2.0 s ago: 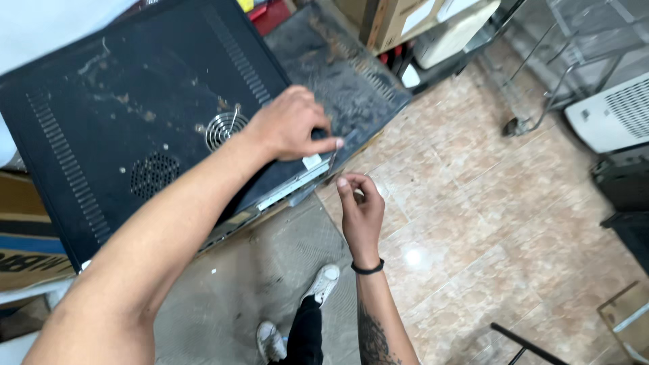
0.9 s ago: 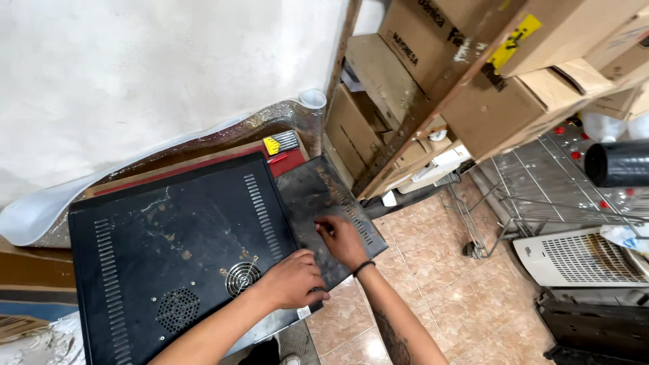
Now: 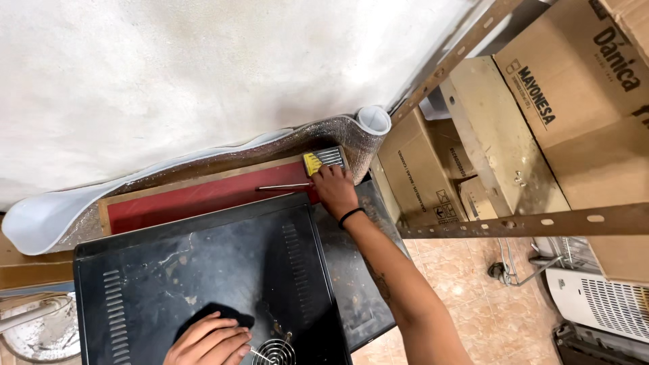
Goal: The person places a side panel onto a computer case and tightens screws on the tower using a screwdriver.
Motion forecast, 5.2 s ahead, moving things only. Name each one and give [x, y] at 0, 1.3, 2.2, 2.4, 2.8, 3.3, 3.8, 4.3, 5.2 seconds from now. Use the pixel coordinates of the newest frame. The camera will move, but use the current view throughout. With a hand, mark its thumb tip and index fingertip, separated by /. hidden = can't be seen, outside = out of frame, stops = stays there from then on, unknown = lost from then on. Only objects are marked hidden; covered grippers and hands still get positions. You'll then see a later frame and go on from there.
red-handled screwdriver: [299, 186] outside outside outside outside outside outside outside outside
left hand: [250, 340]/[251, 336] [348, 363]/[335, 317] [354, 359]/[343, 318] [354, 358]/[342, 317] [353, 357]/[342, 318] [353, 358]/[342, 318] [354, 361]/[343, 322] [353, 358]/[342, 319] [348, 346]/[339, 321]
right hand: [320, 182]/[318, 178] outside outside outside outside outside outside outside outside

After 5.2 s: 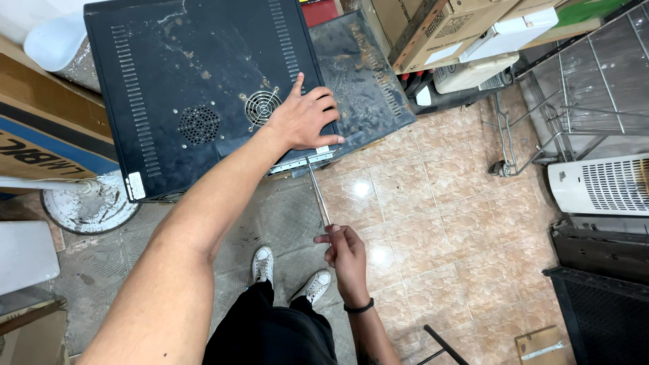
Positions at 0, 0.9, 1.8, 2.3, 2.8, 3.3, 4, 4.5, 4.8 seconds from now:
right hand: [336, 226]/[326, 231] [329, 234]/[335, 226] [333, 227]/[323, 227] [337, 226]/[337, 225] [339, 230]/[344, 229] [331, 231]/[339, 230] [336, 230]/[337, 229] [333, 233]/[341, 233] [337, 225]/[323, 230]

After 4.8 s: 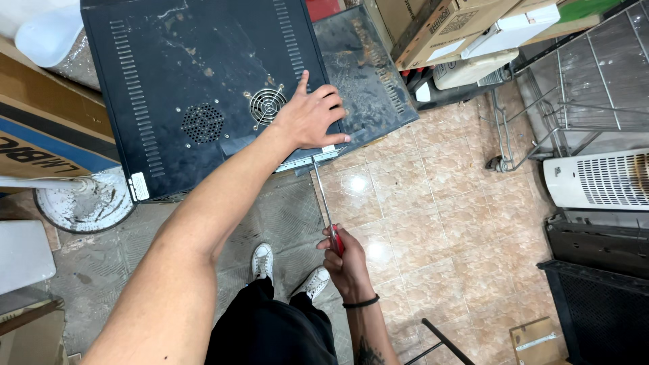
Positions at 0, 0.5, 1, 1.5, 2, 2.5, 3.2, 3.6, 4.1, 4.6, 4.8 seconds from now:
red-handled screwdriver: [327, 209] [328, 212] [341, 217] [379, 220] [409, 164] [391, 92] [383, 85] [385, 79] [411, 63] [411, 161] [404, 179]
small metal screw: hidden hidden hidden hidden hidden hidden hidden hidden outside [397, 93] [385, 117]
left hand: [350, 138]/[339, 120] [348, 138]/[338, 120] [349, 136]/[340, 120] [293, 192]/[292, 176] [304, 223]/[305, 208] [350, 20]/[361, 18] outside outside outside [396, 90]/[398, 90] [382, 114]/[386, 115]
right hand: [339, 226]/[325, 231] [338, 228]/[330, 230] [350, 230]/[337, 233] [398, 242]/[386, 235] [415, 193]/[412, 182] [387, 115]/[392, 118] [382, 102]/[383, 106] [386, 100]/[384, 102] [422, 97]/[407, 92] [427, 199]/[413, 184] [421, 218]/[408, 203]

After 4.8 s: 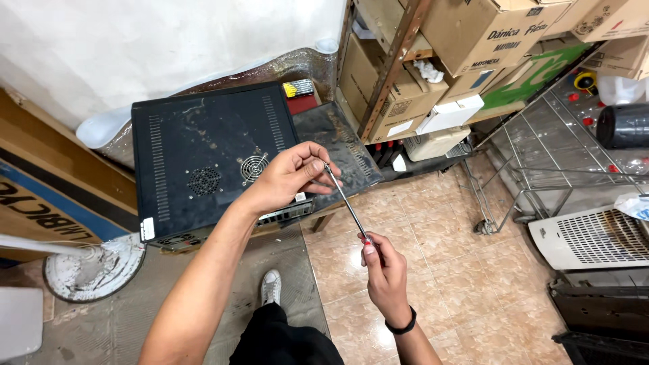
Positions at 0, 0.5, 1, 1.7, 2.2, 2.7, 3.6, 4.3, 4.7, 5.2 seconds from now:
red-handled screwdriver: [354, 216] [290, 239] [237, 289] [217, 300] [204, 276] [205, 274] [205, 277] [206, 277] [205, 278] [211, 282]
small metal screw: [327, 165] [262, 188] [229, 242] [206, 252] [192, 235] [191, 233] [193, 231] [197, 231] stops
left hand: [323, 163]/[328, 164] [259, 191]/[270, 190] [200, 250]/[209, 244] [190, 232]/[158, 205] [190, 227]/[159, 205] [188, 227]/[160, 206] [187, 227]/[160, 206] [204, 255]/[217, 250] stops
right hand: [368, 246]/[361, 237] [302, 269]/[294, 268] [239, 318]/[234, 312] [220, 327]/[216, 325] [208, 302]/[206, 303] [209, 300]/[207, 301] [214, 293]/[200, 301] [199, 306]/[214, 293] [206, 314]/[210, 308] [227, 309]/[207, 313]

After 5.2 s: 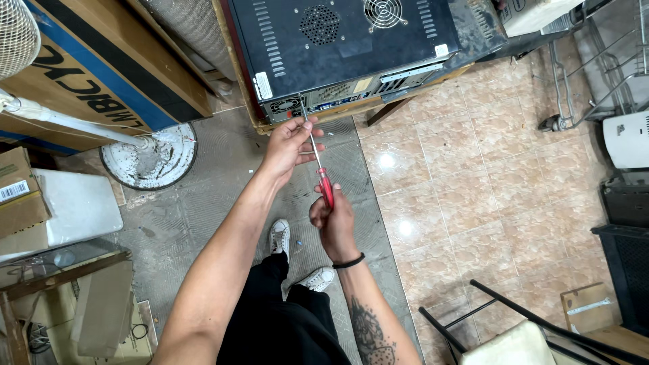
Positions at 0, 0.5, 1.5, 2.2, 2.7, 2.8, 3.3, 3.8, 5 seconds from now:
red-handled screwdriver: [317, 157] [318, 159] [319, 161] [318, 160] [322, 161] [321, 159] [322, 165] [320, 165] [444, 202]
left hand: [310, 122]/[316, 119] [312, 119]/[317, 115] [284, 56]/[241, 27] [285, 60]/[242, 30] [282, 62]/[234, 37] [254, 78]/[224, 63] [310, 130]/[318, 121] [310, 126]/[314, 120] [242, 115]/[248, 111]
right hand: [338, 185]/[316, 188] [337, 182]/[318, 183] [323, 187]/[322, 187] [324, 186]/[331, 184] [335, 175]/[321, 185] [334, 174]/[321, 182] [320, 200]/[344, 178] [336, 193]/[327, 191] [451, 168]/[446, 173]

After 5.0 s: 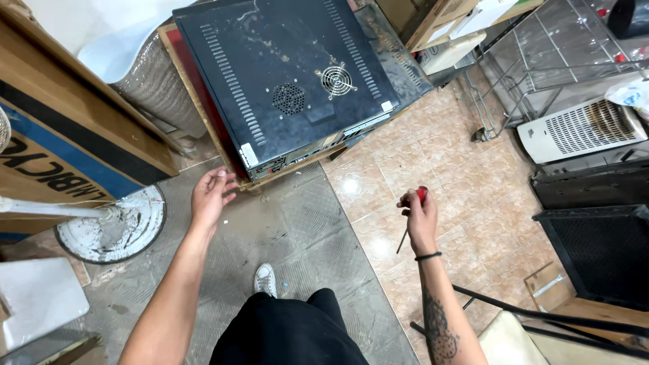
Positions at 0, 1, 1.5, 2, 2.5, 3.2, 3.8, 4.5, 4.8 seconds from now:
black computer tower case: [289, 81] [288, 43] [278, 27] [212, 8] [212, 21] outside outside [313, 2] [293, 15]
red-handled screwdriver: [411, 219] [375, 71] [382, 67] [333, 89] [327, 118] outside outside outside [366, 14]
left hand: [222, 172]/[225, 168] [207, 111]/[227, 114] [194, 90]/[219, 91] [140, 26]/[101, 39] [190, 26]/[136, 27] [284, 25]/outside [255, 122]/[251, 133] [288, 154]/[294, 159] [262, 168]/[266, 173]
right hand: [411, 190]/[407, 195] [355, 76]/[371, 75] [360, 69]/[378, 72] [317, 84]/[327, 94] [308, 97]/[313, 107] [329, 3]/outside [349, 1]/outside outside/[371, 5] [346, 10]/[360, 19]

